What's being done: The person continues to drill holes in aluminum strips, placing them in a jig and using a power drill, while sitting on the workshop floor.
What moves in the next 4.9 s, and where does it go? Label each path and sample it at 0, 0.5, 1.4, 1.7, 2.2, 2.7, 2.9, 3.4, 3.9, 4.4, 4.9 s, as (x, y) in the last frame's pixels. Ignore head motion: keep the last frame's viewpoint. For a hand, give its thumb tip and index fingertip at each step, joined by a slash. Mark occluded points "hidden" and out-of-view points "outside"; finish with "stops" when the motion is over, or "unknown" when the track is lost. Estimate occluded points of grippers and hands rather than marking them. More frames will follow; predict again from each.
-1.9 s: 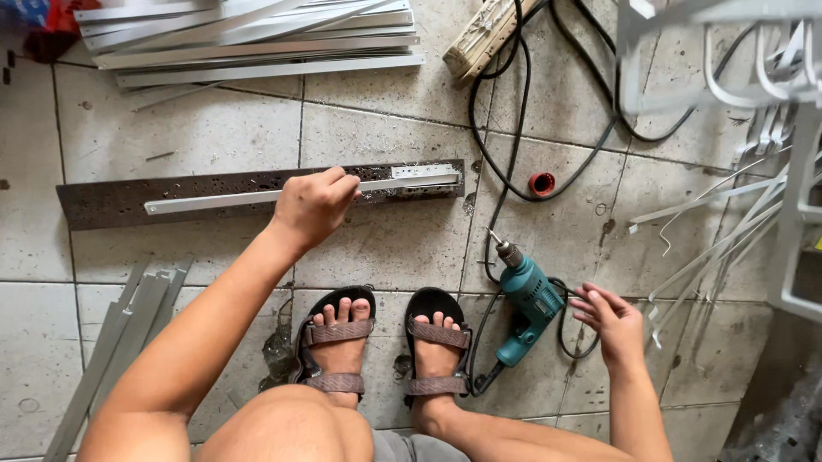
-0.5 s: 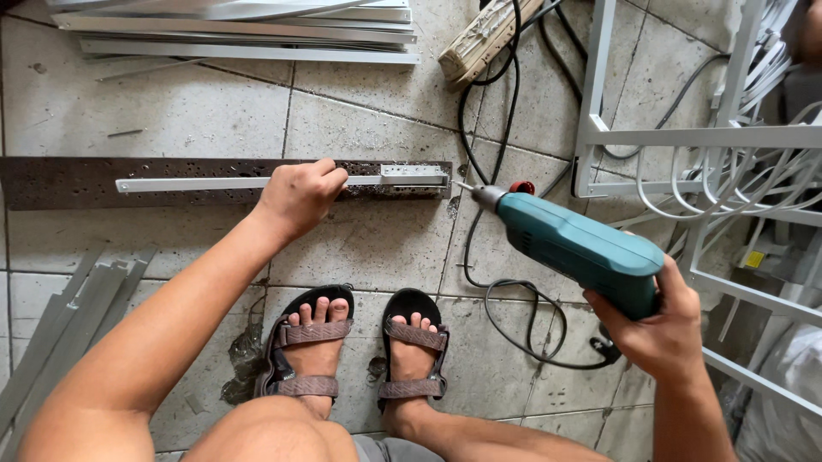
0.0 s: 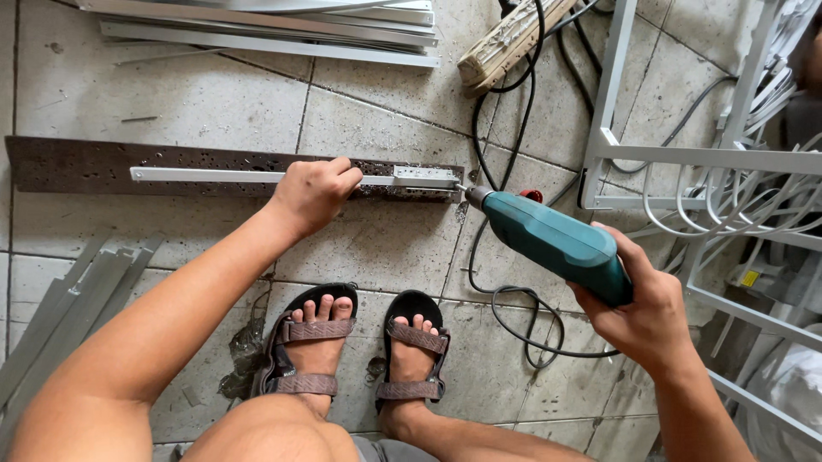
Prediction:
teal power drill: (552, 241) (559, 239) (543, 235) (540, 223) (536, 229) (538, 231) (538, 234) (540, 235) (534, 237) (534, 238) (528, 238)
right hand: (578, 288)/(601, 229) (582, 280)/(608, 223) (569, 281)/(569, 212) (569, 271)/(555, 197) (575, 275)/(551, 204) (583, 281)/(554, 209) (583, 283)/(553, 212) (586, 283)/(552, 212) (584, 288)/(550, 216) (588, 290)/(549, 217) (579, 289)/(542, 216)

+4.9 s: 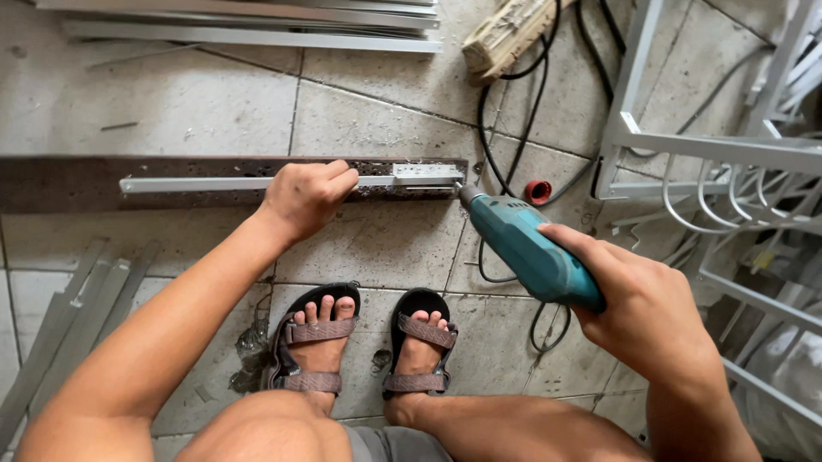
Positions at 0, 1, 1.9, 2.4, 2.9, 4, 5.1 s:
teal power drill: (533, 250) (532, 246) (531, 245) (528, 240) (523, 245) (598, 303) (509, 287)
long silver aluminum strip stack: (288, 182) (292, 182) (291, 182) (290, 182) (302, 181) (288, 181) outside
left hand: (337, 179)/(336, 192) (337, 179)/(336, 191) (334, 181)/(336, 192) (333, 179)/(336, 190) (335, 174)/(340, 188) (345, 175)/(331, 187) outside/(297, 7)
right hand: (585, 306)/(549, 230) (588, 304)/(546, 225) (587, 303)/(548, 225) (579, 294)/(545, 217) (572, 300)/(542, 216) (603, 343)/(626, 291) (511, 312)/(507, 301)

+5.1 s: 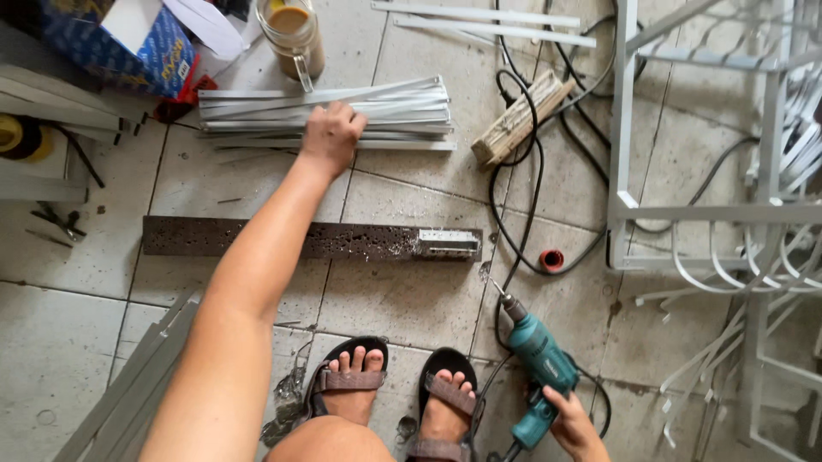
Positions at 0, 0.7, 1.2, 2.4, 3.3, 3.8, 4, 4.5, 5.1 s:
bundle of gray aluminum strips: hidden hidden hidden (128, 421) (158, 385) (182, 380) (183, 390) (285, 325) (405, 346)
left hand: (336, 125)/(352, 128) (143, 374)/(109, 365) (181, 372)/(161, 358) (171, 368)/(168, 362) (216, 348)/(197, 342) (226, 340)/(217, 336) (219, 338)/(214, 339) (320, 324)/(314, 322) (417, 327)/(414, 362)
right hand: (546, 388)/(542, 378) (503, 354)/(518, 368) (428, 411)/(430, 411) (421, 398)/(427, 403) (415, 392)/(419, 392) (417, 387)/(418, 393) (421, 382)/(419, 390) (421, 329)/(412, 326) (452, 301)/(455, 272)

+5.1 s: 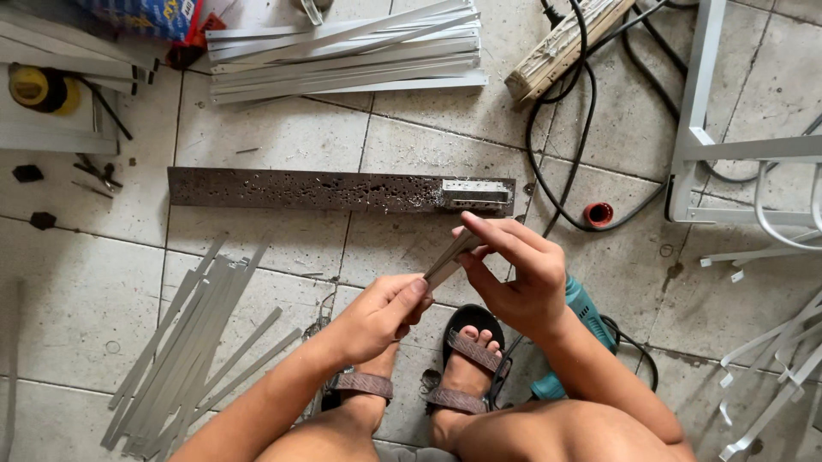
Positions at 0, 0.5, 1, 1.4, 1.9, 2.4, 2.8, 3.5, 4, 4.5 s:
bundle of gray aluminum strips: (405, 298) (402, 294) (406, 301) (411, 304) (412, 290) (415, 289) (416, 288) (416, 289) (422, 293) (423, 293)
left hand: (423, 278)/(418, 315) (415, 271)/(430, 309) (427, 271)/(428, 312) (432, 280)/(433, 314) (438, 279)/(437, 309) (440, 273)/(432, 311) (441, 271)/(436, 310) (438, 276)/(429, 314) (441, 282)/(435, 319) (444, 288)/(450, 316)
right hand: (459, 252)/(459, 219) (462, 262)/(454, 213) (460, 265)/(473, 205) (465, 264)/(478, 207) (467, 262)/(475, 212) (470, 263)/(474, 226) (472, 260)/(475, 225) (468, 264)/(470, 227) (474, 271)/(478, 228) (485, 273)/(488, 241)

